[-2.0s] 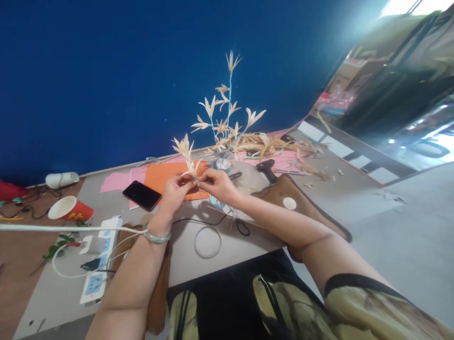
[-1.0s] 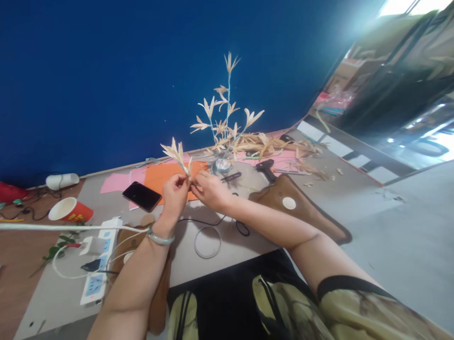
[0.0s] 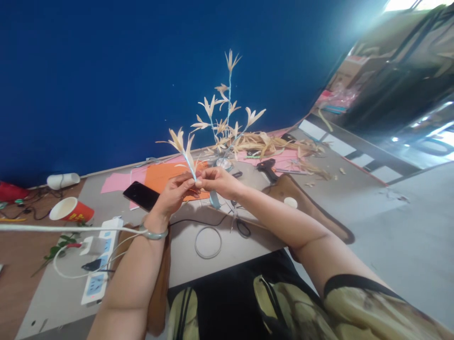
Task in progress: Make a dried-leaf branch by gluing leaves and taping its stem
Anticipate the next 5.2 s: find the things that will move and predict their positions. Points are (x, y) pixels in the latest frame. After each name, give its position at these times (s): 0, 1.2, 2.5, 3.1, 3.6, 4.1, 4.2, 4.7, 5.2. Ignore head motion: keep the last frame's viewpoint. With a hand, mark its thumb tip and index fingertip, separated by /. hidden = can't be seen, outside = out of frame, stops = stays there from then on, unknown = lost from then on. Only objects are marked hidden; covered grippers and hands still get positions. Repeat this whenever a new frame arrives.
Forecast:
dried-leaf branch with blue-taped stem: (188, 159) (192, 160) (203, 160) (206, 158) (209, 156) stops
right hand: (196, 184)/(200, 187) (198, 180)/(203, 188) (199, 180)/(204, 181) (199, 179)/(205, 178) (200, 178)/(205, 178) (199, 178)/(205, 178) (199, 177)/(204, 178) (197, 177)/(203, 180) (198, 183)/(201, 185)

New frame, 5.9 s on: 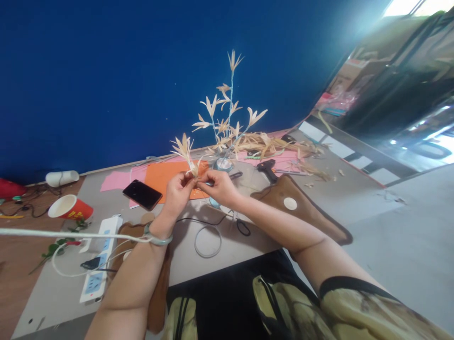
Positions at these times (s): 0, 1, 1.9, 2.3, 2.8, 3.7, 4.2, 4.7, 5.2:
dried-leaf branch with blue-taped stem: (189, 161) (184, 163) (193, 161) (190, 161) (187, 163) (192, 160) (196, 162) (199, 162) (188, 161)
left hand: (199, 178)/(196, 179) (198, 176)/(192, 179) (202, 183)/(202, 187) (200, 180)/(197, 184) (202, 182)/(197, 187) (200, 182)/(203, 183) (202, 181)/(199, 185) (203, 180)/(198, 185) (197, 179)/(194, 182)

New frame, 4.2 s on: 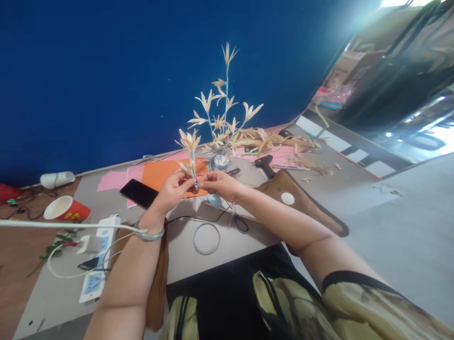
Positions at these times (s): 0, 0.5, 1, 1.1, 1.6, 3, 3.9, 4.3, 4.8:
dried-leaf branch with blue-taped stem: (192, 159) (195, 159) (184, 158) (182, 158) (190, 156) (190, 156) (187, 158) (179, 157) (196, 155)
left hand: (198, 178)/(196, 183) (199, 177)/(194, 182) (194, 176)/(190, 180) (194, 175)/(190, 180) (197, 178)/(199, 180) (196, 176)/(198, 179) (197, 176)/(192, 178) (195, 174)/(188, 178) (199, 180)/(202, 180)

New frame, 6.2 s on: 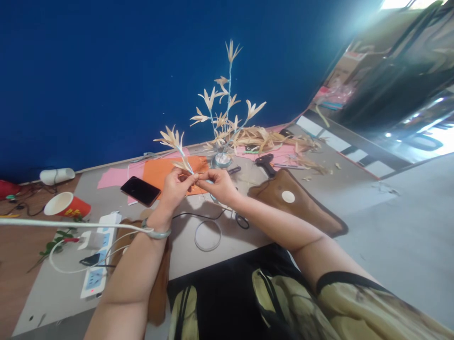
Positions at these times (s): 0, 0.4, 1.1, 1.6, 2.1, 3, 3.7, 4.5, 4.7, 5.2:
dried-leaf branch with blue-taped stem: (182, 154) (190, 149) (184, 152) (196, 151) (191, 153) (191, 150) (191, 149) (189, 152) (186, 150) (196, 151)
light blue floral tape roll: (215, 198) (214, 194) (213, 196) (214, 195) (220, 193) (215, 193) (218, 193) (220, 193) (228, 193) (221, 193)
left hand: (199, 173)/(192, 177) (199, 174)/(202, 174) (199, 172)/(194, 176) (203, 175)/(204, 176) (202, 175)/(199, 180) (201, 175)/(200, 173) (199, 173)/(198, 177) (203, 176)/(196, 178) (200, 175)/(193, 176) (204, 178)/(198, 180)
right hand: (194, 181)/(198, 183) (198, 179)/(204, 182) (196, 181)/(201, 183) (198, 180)/(205, 182) (201, 183)/(203, 184) (198, 179)/(200, 182) (199, 176)/(203, 181) (201, 183)/(207, 183) (207, 182)/(213, 181) (201, 187)/(198, 181)

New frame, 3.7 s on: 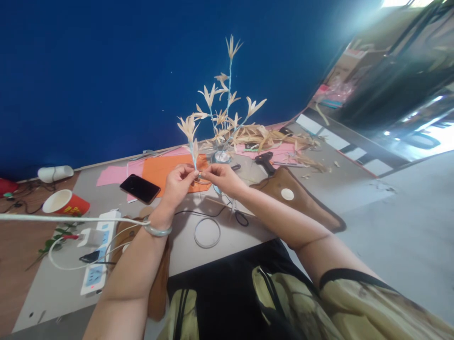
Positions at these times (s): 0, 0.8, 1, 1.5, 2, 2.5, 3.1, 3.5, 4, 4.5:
dried-leaf branch with blue-taped stem: (192, 146) (189, 149) (186, 147) (196, 148) (190, 148) (193, 149) (187, 145) (184, 149) (192, 143) (181, 145)
light blue floral tape roll: (218, 191) (220, 190) (228, 190) (222, 191) (220, 192) (220, 192) (220, 192) (221, 192) (219, 191) (223, 193)
left hand: (199, 171)/(198, 175) (203, 174)/(196, 176) (200, 172)/(193, 174) (204, 175)/(198, 177) (204, 173)/(195, 176) (202, 171)/(201, 172) (202, 171)/(199, 173) (201, 172)/(195, 178) (201, 170)/(206, 167) (200, 169)/(195, 175)
right hand: (199, 174)/(203, 179) (201, 180)/(207, 181) (207, 180)/(213, 178) (201, 184)/(198, 178) (198, 180)/(201, 180) stops

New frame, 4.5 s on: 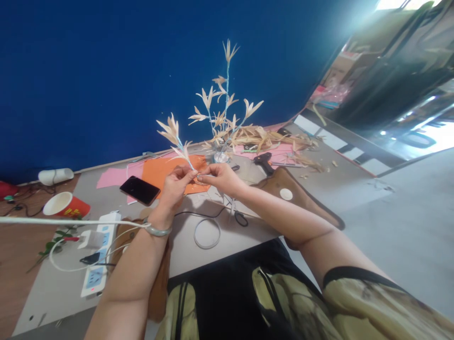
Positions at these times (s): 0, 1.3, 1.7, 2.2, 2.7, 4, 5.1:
light blue floral tape roll: (221, 194) (221, 193) (222, 193) (221, 194) (223, 193) (214, 191) (209, 188)
left hand: (199, 170)/(194, 176) (199, 171)/(198, 177) (201, 173)/(196, 175) (200, 173)/(196, 175) (202, 176)/(197, 174) (203, 178)/(195, 177) (201, 175)/(194, 174)
right hand: (197, 178)/(200, 179) (197, 177)/(203, 180) (199, 179)/(202, 180) (196, 177)/(199, 180) (197, 177)/(203, 178) (289, 153)/(288, 152) (210, 171)/(215, 172)

